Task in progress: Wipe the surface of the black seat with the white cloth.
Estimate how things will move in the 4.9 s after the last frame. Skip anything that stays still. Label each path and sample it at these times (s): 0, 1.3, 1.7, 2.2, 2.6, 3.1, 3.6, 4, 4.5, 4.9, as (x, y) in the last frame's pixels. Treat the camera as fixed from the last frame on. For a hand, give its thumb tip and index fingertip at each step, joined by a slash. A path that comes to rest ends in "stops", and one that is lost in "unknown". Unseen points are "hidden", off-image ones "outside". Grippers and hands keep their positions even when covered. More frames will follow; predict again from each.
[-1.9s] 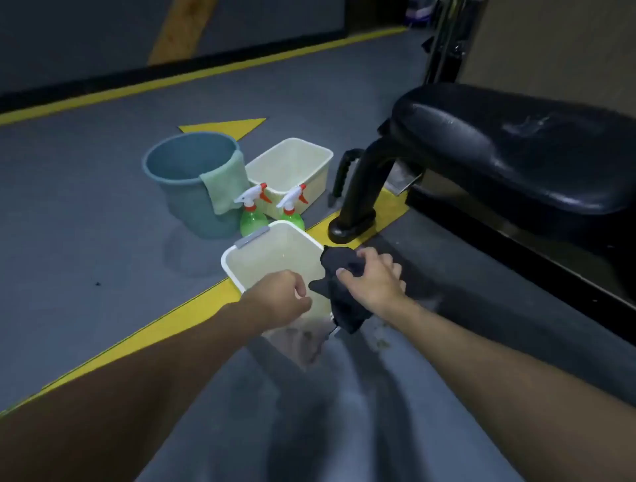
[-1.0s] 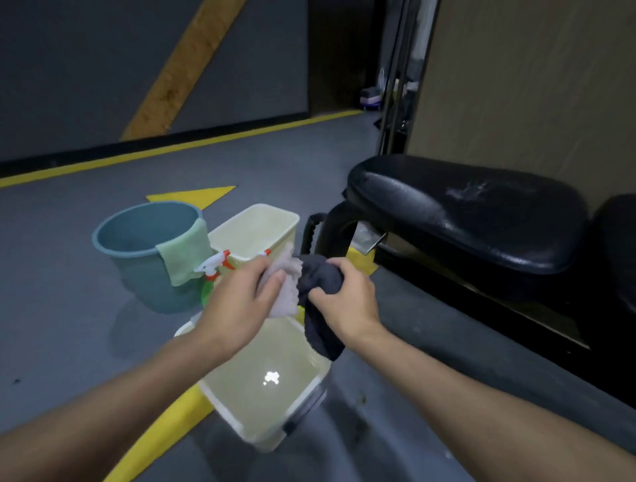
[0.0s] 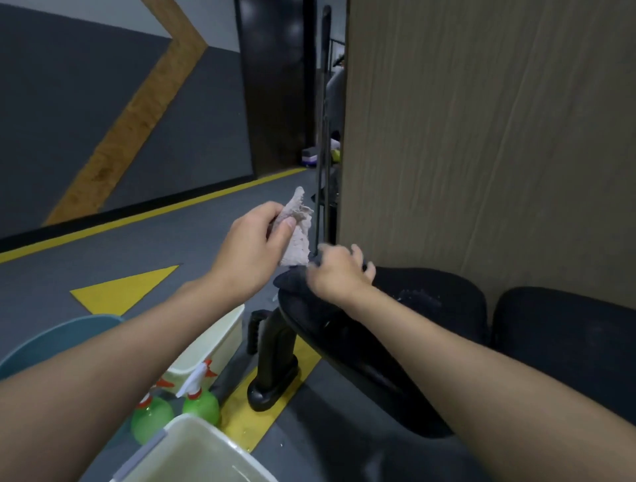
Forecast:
white cloth: (294, 229) (372, 285) (378, 272) (369, 318) (400, 268) (385, 314) (423, 282) (433, 291) (433, 309) (431, 270)
left hand: (291, 218)/(293, 223) (348, 267)/(353, 263) (347, 268)/(349, 257) (353, 272)/(352, 261) (360, 281)/(353, 256) (361, 280)/(368, 270) (381, 306)/(377, 285) (381, 308)/(377, 286) (361, 283)/(359, 267) (352, 287)/(357, 264)
right hand: (307, 258)/(318, 248) (364, 286)/(370, 269) (365, 271)/(373, 264) (353, 333)/(365, 311) (382, 267)/(390, 271) (367, 328)/(378, 299) (406, 284)/(414, 270) (414, 292)/(425, 277) (414, 312)/(428, 289) (412, 266)/(424, 270)

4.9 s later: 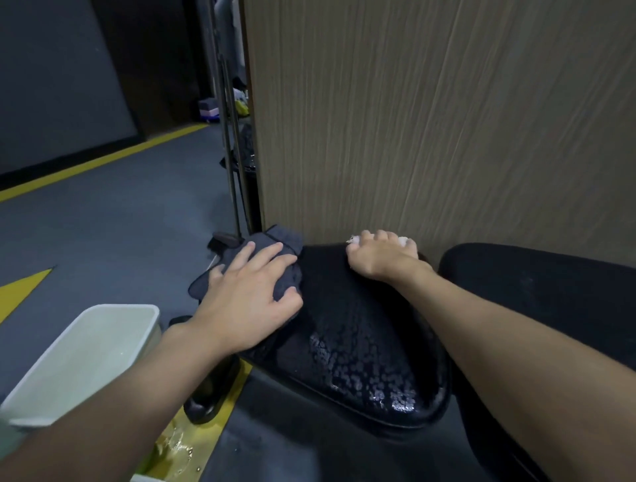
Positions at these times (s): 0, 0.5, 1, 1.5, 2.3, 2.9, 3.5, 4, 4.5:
white cloth: (378, 244) (368, 260) (332, 272) (399, 287) (266, 348) (405, 354) (407, 287) (390, 246) (296, 246)
left hand: (298, 287)/(297, 252) (292, 284)/(294, 251) (278, 279)/(292, 253) (277, 277)/(292, 255) (275, 269)/(294, 256) (301, 279)/(306, 261) (351, 319)/(333, 262) (343, 323)/(330, 259) (342, 324)/(327, 261)
right hand: (357, 241)/(366, 241) (358, 258)/(360, 238) (310, 282)/(318, 252) (382, 296)/(397, 268) (269, 402)/(230, 363) (393, 369)/(414, 340) (398, 291)/(414, 267) (384, 247)/(392, 243) (298, 244)/(285, 241)

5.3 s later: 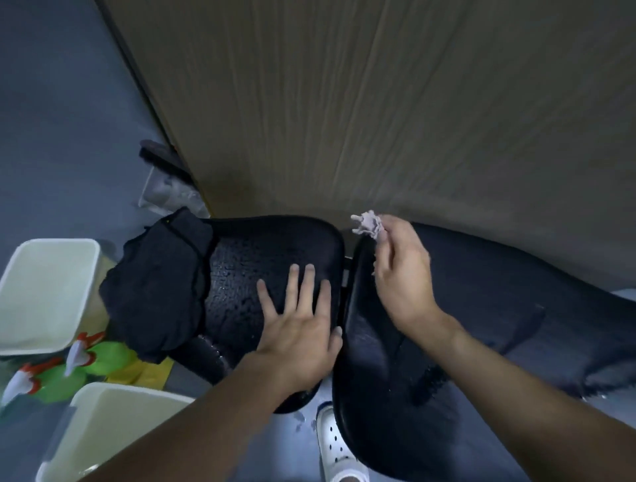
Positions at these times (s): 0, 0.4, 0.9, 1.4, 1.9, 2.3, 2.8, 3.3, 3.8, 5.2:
white cloth: (371, 229) (375, 260) (369, 271) (361, 413) (396, 259) (402, 252) (386, 425) (414, 257) (411, 316) (449, 401)
left hand: (337, 321)/(326, 274) (335, 326)/(341, 291) (332, 327)/(335, 290) (328, 340)/(347, 313) (362, 382)/(357, 314) (363, 384)/(358, 316) (348, 385)/(357, 327) (367, 403)/(359, 328) (373, 411)/(361, 331) (401, 419)/(394, 344)
right hand: (383, 230)/(370, 220) (362, 280)/(364, 245) (349, 291)/(355, 254) (349, 458)/(344, 394) (381, 275)/(382, 242) (383, 267)/(390, 238) (385, 470)/(374, 416) (404, 272)/(396, 243) (399, 336)/(394, 296) (439, 429)/(433, 372)

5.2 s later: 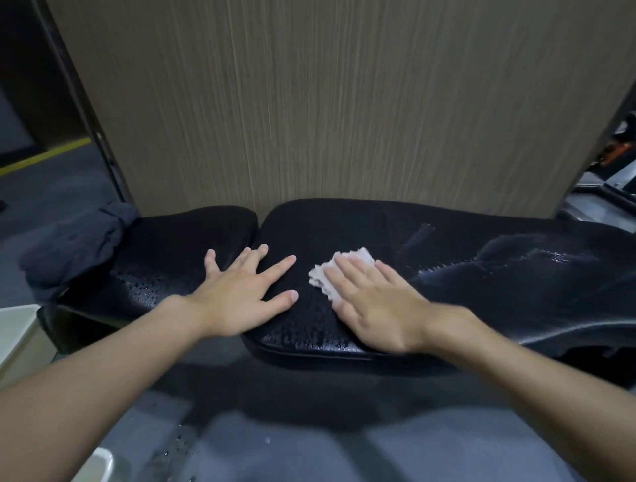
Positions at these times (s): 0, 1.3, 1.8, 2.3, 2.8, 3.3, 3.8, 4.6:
white cloth: (342, 273) (372, 225) (394, 305) (397, 211) (410, 235) (431, 287) (440, 213) (486, 296)
left hand: (295, 293)/(293, 253) (340, 296)/(335, 255) (347, 289)/(345, 258) (376, 300)/(364, 257) (378, 301)/(365, 258) (396, 288)/(391, 254) (416, 297)/(410, 253) (433, 288)/(432, 255)
right hand: (333, 293)/(326, 260) (360, 232)/(362, 216) (395, 331)/(375, 290) (387, 214)/(389, 205) (396, 240)/(397, 223) (423, 298)/(415, 267) (425, 213)/(431, 205) (495, 319)/(464, 282)

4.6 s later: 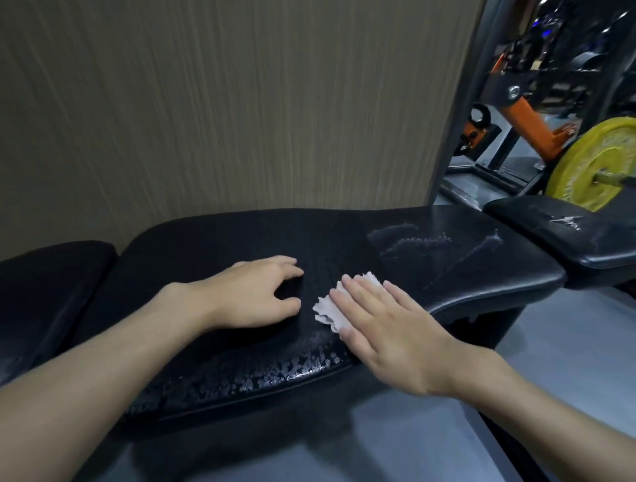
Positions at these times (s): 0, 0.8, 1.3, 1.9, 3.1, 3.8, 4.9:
white cloth: (347, 302) (355, 217) (378, 285) (385, 216) (401, 213) (455, 249) (467, 229)
left hand: (302, 302)/(305, 265) (349, 324)/(329, 265) (352, 323)/(330, 272) (394, 295)/(374, 252) (431, 298)/(398, 247) (457, 294)/(416, 244) (484, 288)/(447, 241)
right hand: (348, 328)/(333, 288) (342, 220)/(346, 213) (368, 298)/(367, 266) (377, 221)/(376, 209) (396, 217)/(388, 207) (456, 257)/(432, 239) (463, 235)/(453, 218)

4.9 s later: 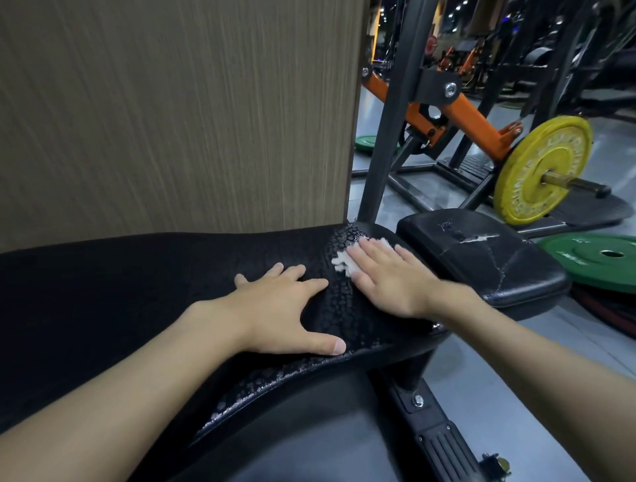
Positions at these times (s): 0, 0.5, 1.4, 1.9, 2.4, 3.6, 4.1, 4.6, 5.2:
white cloth: (362, 257) (378, 250) (405, 251) (364, 241) (279, 237) (23, 295) (280, 254) (377, 255) (324, 274)
left hand: (345, 349)/(327, 277) (345, 348)/(328, 276) (329, 338)/(315, 275) (324, 334)/(315, 275) (160, 333)/(164, 286) outside (238, 350)/(240, 305) (317, 347)/(316, 302) (201, 386)/(219, 331)
right hand: (352, 266)/(350, 243) (370, 257)/(371, 239) (423, 230)/(427, 256) (367, 239)/(364, 234) (266, 237)/(278, 238) outside (269, 260)/(255, 243) (373, 260)/(365, 240) (311, 280)/(312, 254)

